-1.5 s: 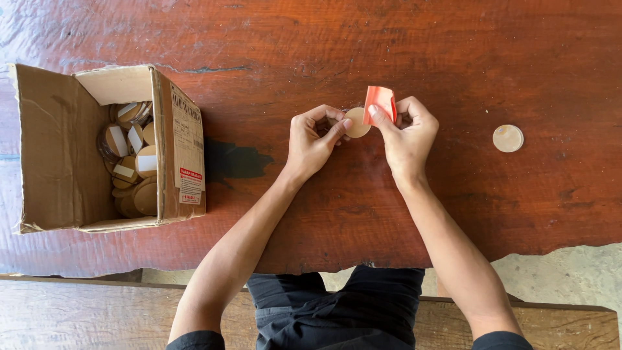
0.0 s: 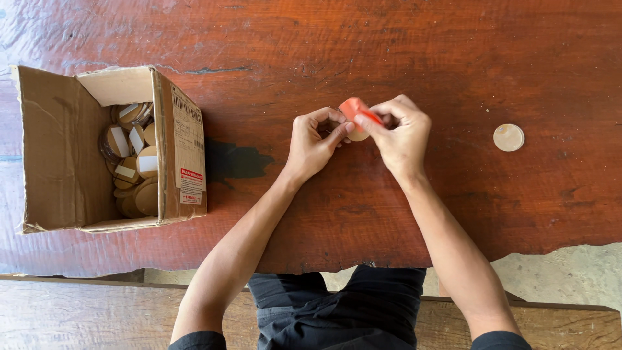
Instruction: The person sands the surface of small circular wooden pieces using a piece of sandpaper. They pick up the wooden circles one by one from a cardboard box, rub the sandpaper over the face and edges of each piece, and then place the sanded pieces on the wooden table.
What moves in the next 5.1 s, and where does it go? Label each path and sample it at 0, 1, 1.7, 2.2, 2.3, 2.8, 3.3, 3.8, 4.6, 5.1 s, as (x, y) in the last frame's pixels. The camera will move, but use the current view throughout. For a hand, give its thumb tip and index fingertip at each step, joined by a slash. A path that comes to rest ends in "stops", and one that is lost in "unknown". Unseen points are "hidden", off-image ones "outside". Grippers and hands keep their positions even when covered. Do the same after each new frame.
folded orange sandpaper: (358, 111) (370, 103) (365, 104) (375, 102) (370, 105) (363, 113) (361, 114) (370, 112) (356, 122) (362, 120)
small round wooden disc: (358, 129) (358, 127) (358, 127) (356, 122) (355, 122) (348, 116) (346, 112) (349, 113) (349, 106) (348, 106)
left hand: (353, 124)/(350, 126) (352, 124)/(350, 126) (353, 124)/(350, 125) (350, 121)/(348, 122) (349, 120)/(347, 122) (348, 118)/(345, 119) (345, 116)/(343, 118) (344, 114)/(341, 117) (342, 112)/(339, 114) (341, 111)/(338, 112)
right hand: (360, 114)/(370, 113) (364, 111)/(375, 111) (364, 111)/(373, 110) (370, 107)/(378, 111) (366, 110)/(376, 113) (361, 114)/(371, 120) (359, 117)/(368, 124) (361, 116)/(369, 127) (354, 123)/(356, 129) (354, 122)/(355, 126)

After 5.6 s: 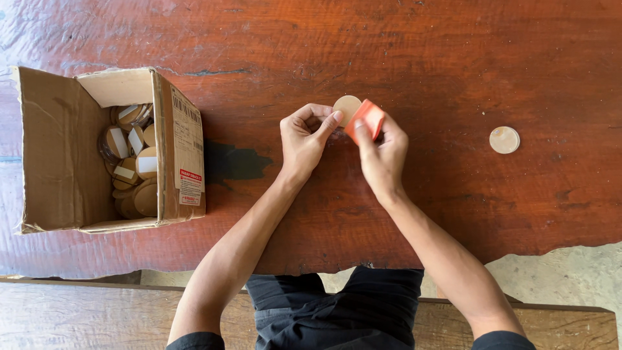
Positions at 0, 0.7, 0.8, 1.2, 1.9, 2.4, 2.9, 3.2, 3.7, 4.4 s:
folded orange sandpaper: (367, 119) (351, 127) (360, 124) (358, 122) (435, 92) (399, 99) (383, 98) (386, 96) (409, 99) (398, 106)
small round wooden disc: (347, 110) (347, 106) (346, 107) (346, 107) (414, 108) (527, 141) (525, 143) stops
left hand: (339, 112)/(336, 113) (338, 111)/(335, 113) (338, 111)/(335, 113) (339, 112)/(336, 114) (399, 112)/(401, 106) (513, 133)/(519, 127) (511, 145)/(516, 138) (517, 144)/(522, 142) (417, 153)/(428, 121) (165, 171)/(167, 162)
right hand: (358, 125)/(358, 129) (348, 131)/(348, 133) (354, 128)/(353, 131) (353, 124)/(354, 129) (426, 96)/(425, 109) (395, 103)/(403, 119) (377, 104)/(388, 121) (382, 101)/(390, 120) (404, 118)/(401, 126) (396, 110)/(402, 128)

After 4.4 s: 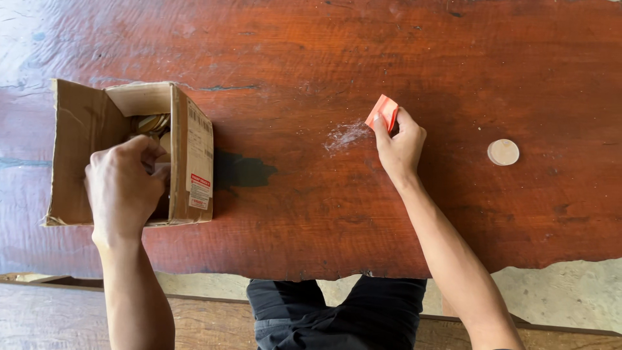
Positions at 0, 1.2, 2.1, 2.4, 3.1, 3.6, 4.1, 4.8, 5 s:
folded orange sandpaper: (383, 112) (381, 113) (383, 112) (387, 114) (381, 114) (365, 125) (358, 132) (366, 128) (355, 136)
small round wooden disc: hidden (151, 168) (140, 147) (285, 131) (333, 131) (340, 127) stops
left hand: (161, 168)/(164, 159) (136, 169)/(148, 167) (152, 153)/(133, 140) (279, 129)/(286, 108) (336, 138)/(328, 124) (338, 133)/(331, 116) (343, 134)/(338, 121) (337, 132)/(333, 121) (338, 133)/(334, 121)
right hand: (381, 116)/(387, 133) (379, 115)/(387, 134) (380, 116)/(388, 134) (385, 117)/(391, 132) (378, 116)/(380, 129) (362, 129)/(365, 142) (348, 131)/(357, 143) (356, 125)/(359, 141) (348, 130)/(353, 146)

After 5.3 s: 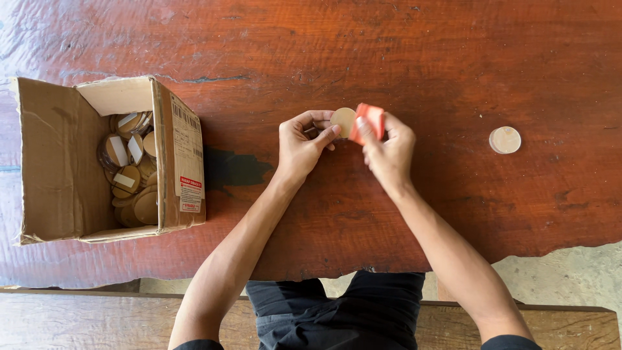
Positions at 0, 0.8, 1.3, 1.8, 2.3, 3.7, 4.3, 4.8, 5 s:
folded orange sandpaper: (368, 122) (368, 124) (362, 127) (351, 135) (351, 135) (363, 127) (369, 122) (359, 127) (363, 124)
right hand: (360, 118)/(363, 134) (361, 120)/(365, 138) (356, 122)/(361, 141) (347, 126)/(355, 145) (346, 129)/(354, 146) (355, 122)/(362, 140) (359, 119)/(366, 137) (352, 122)/(361, 142) (354, 121)/(365, 141)

